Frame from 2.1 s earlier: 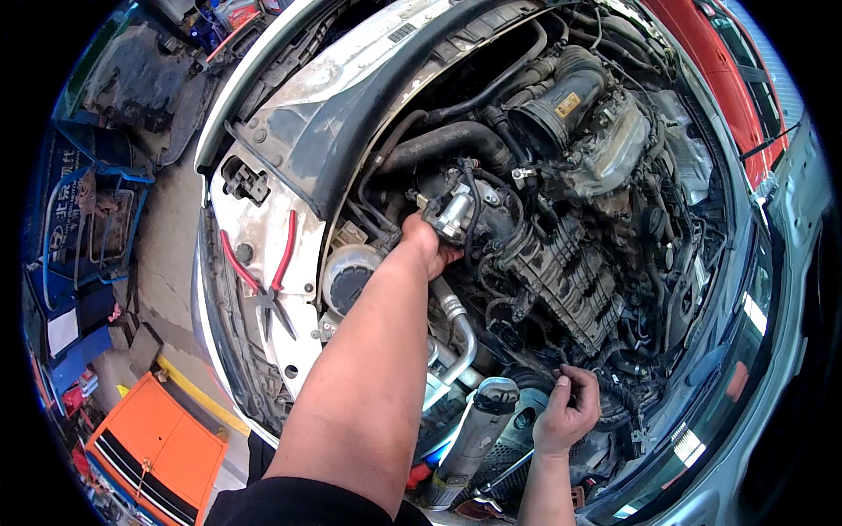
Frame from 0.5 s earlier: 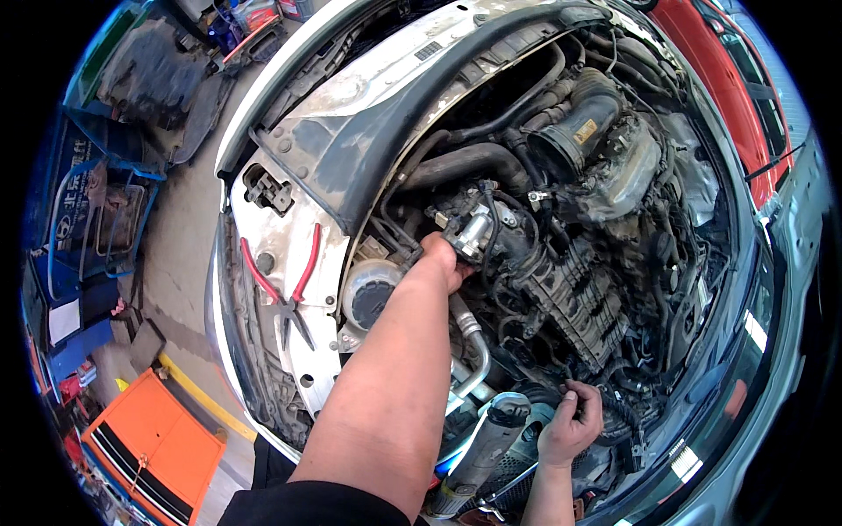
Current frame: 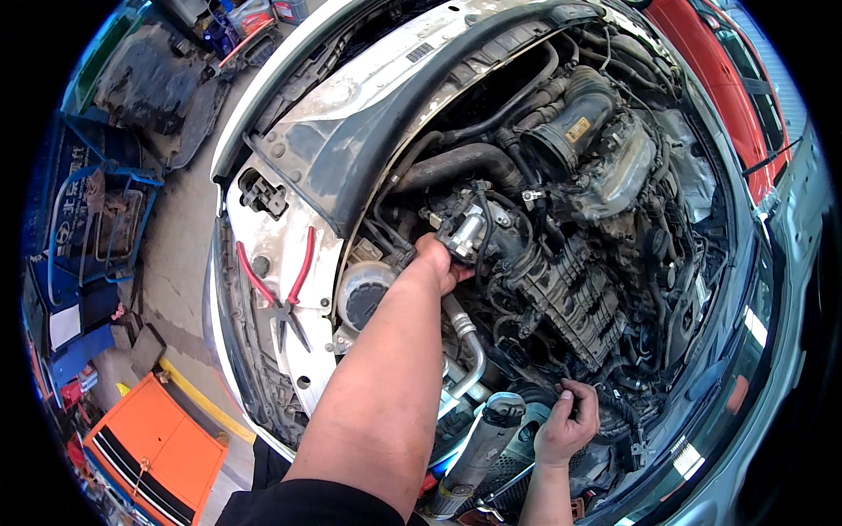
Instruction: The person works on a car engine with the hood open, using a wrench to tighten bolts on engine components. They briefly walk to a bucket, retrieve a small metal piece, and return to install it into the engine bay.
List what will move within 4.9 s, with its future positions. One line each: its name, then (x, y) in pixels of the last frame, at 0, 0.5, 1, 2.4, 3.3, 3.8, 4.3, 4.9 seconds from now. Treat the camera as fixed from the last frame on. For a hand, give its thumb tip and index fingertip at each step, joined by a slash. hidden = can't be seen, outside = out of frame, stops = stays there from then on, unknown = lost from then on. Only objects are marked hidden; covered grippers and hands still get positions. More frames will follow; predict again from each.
left hand: (446, 230)/(468, 228) (440, 230)/(467, 225) (429, 221)/(464, 220) (426, 207)/(467, 214) (431, 207)/(462, 213) (428, 207)/(462, 212) (427, 217)/(444, 225) (454, 395)/(445, 345)
right hand: (569, 394)/(566, 386) (568, 394)/(565, 387) (567, 394)/(564, 386) (567, 394)/(564, 385) (565, 394)/(562, 385) (565, 394)/(563, 385) (563, 392)/(560, 384) (554, 406)/(567, 377)

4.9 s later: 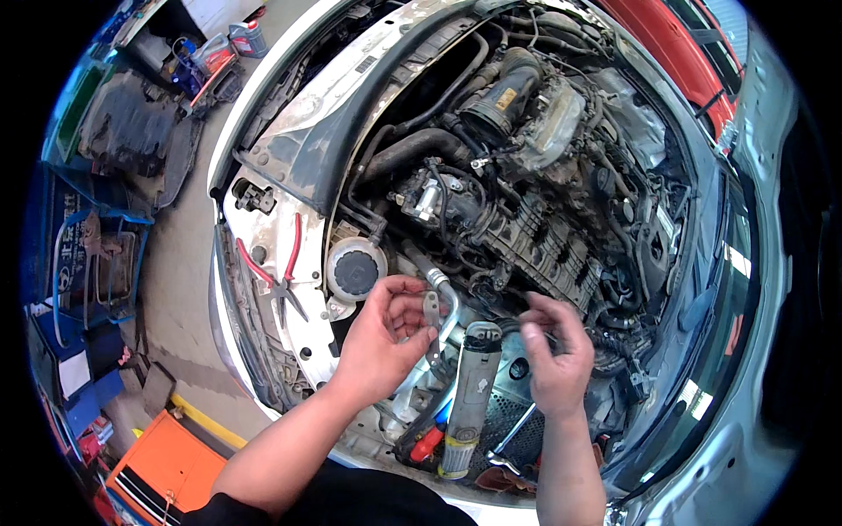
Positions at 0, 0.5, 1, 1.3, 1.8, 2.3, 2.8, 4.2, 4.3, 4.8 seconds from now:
small metal bracket: (432, 310) (413, 315) (429, 263) hidden hidden hidden hidden hidden hidden hidden
left hand: (435, 330)/(419, 287) (411, 313)/(398, 296) (422, 250)/(435, 256) (420, 235)/(431, 234) (409, 225)/(417, 221) (415, 236)/(409, 227) (427, 243)/(423, 240) (451, 251)/(436, 236) (456, 248)/(436, 233) (438, 239)/(433, 228)
right hand: (528, 326)/(533, 298) (502, 322)/(507, 310) (523, 316)/(540, 286) (547, 314)/(561, 289) (551, 319)/(559, 298) (552, 319)/(557, 301) (552, 321)/(555, 305) (550, 320)/(551, 312) stops

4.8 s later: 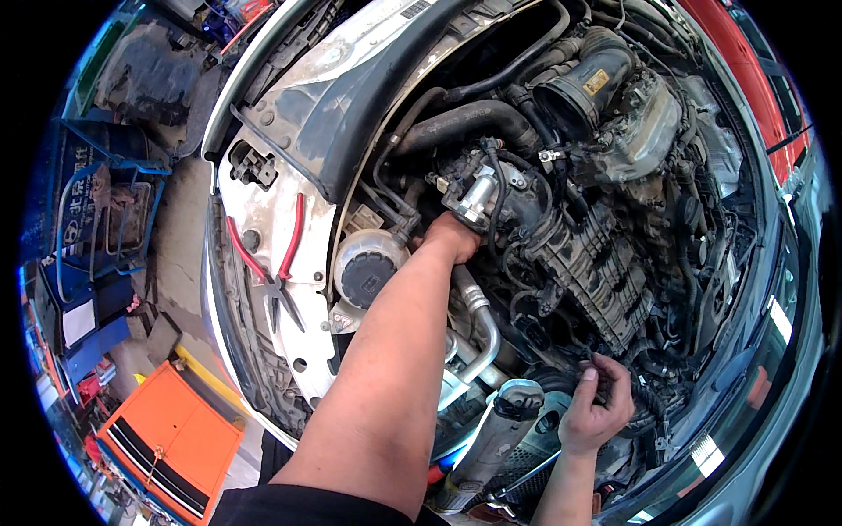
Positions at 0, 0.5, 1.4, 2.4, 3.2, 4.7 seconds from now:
left hand: (479, 234)/(475, 218) (464, 238)/(469, 225) (458, 247)/(465, 238) (478, 233)/(471, 222) (474, 242)/(469, 222) (463, 236)/(465, 224)

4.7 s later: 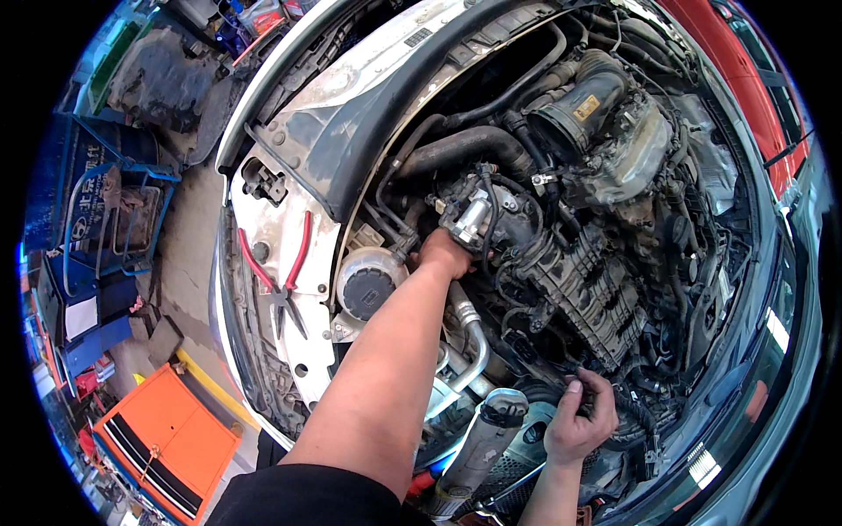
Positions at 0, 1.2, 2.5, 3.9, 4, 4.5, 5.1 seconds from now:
left hand: (460, 254)/(462, 242) (465, 261)/(451, 244) (451, 267)/(454, 258) (428, 204)/(476, 205) (425, 206)/(478, 204) (426, 202)/(474, 202) (424, 213)/(452, 204)

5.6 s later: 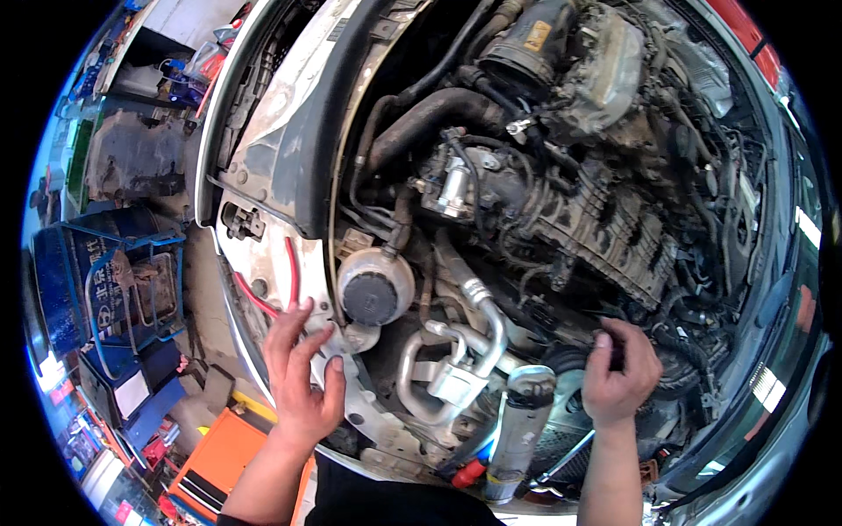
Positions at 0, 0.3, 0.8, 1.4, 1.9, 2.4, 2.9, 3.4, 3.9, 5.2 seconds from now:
left hand: (334, 360)/(325, 328) (335, 351)/(307, 302) (326, 357)/(291, 307) (319, 352)/(284, 301) (330, 354)/(294, 304) (349, 341)/(297, 292) (264, 463)/(244, 453) (217, 456)/(210, 454) (133, 418)/(125, 418) (112, 384)/(105, 383)
right hand: (607, 336)/(610, 324) (613, 344)/(615, 333) (622, 346)/(625, 339) (607, 348)/(613, 342) (617, 354)/(622, 346) (630, 296)/(632, 288) (316, 437)/(295, 410) (315, 415)/(290, 389) (262, 384)/(267, 377) (211, 426)/(222, 421)

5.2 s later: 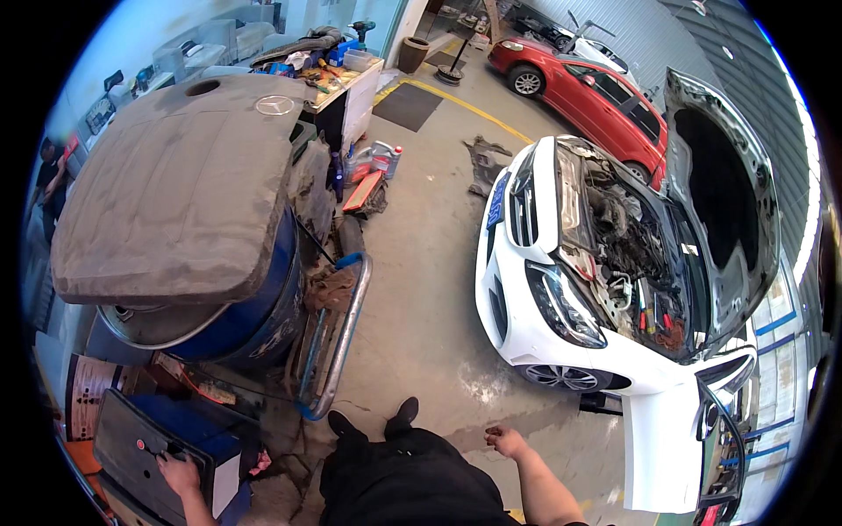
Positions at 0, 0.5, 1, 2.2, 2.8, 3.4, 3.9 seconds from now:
orange plastic basin: hidden hidden hidden hidden (494, 296) (494, 289) (468, 290)
left hand: (184, 457)/(161, 452) (183, 445)/(169, 449) (188, 441)/(180, 450) (292, 476)/(283, 474) (482, 344)/(478, 344) (501, 315)/(499, 316) (457, 318)/(454, 319)
right hand: (485, 437)/(487, 433) (496, 454)/(498, 451) (479, 446)/(481, 443) (569, 311)/(575, 293) unknown

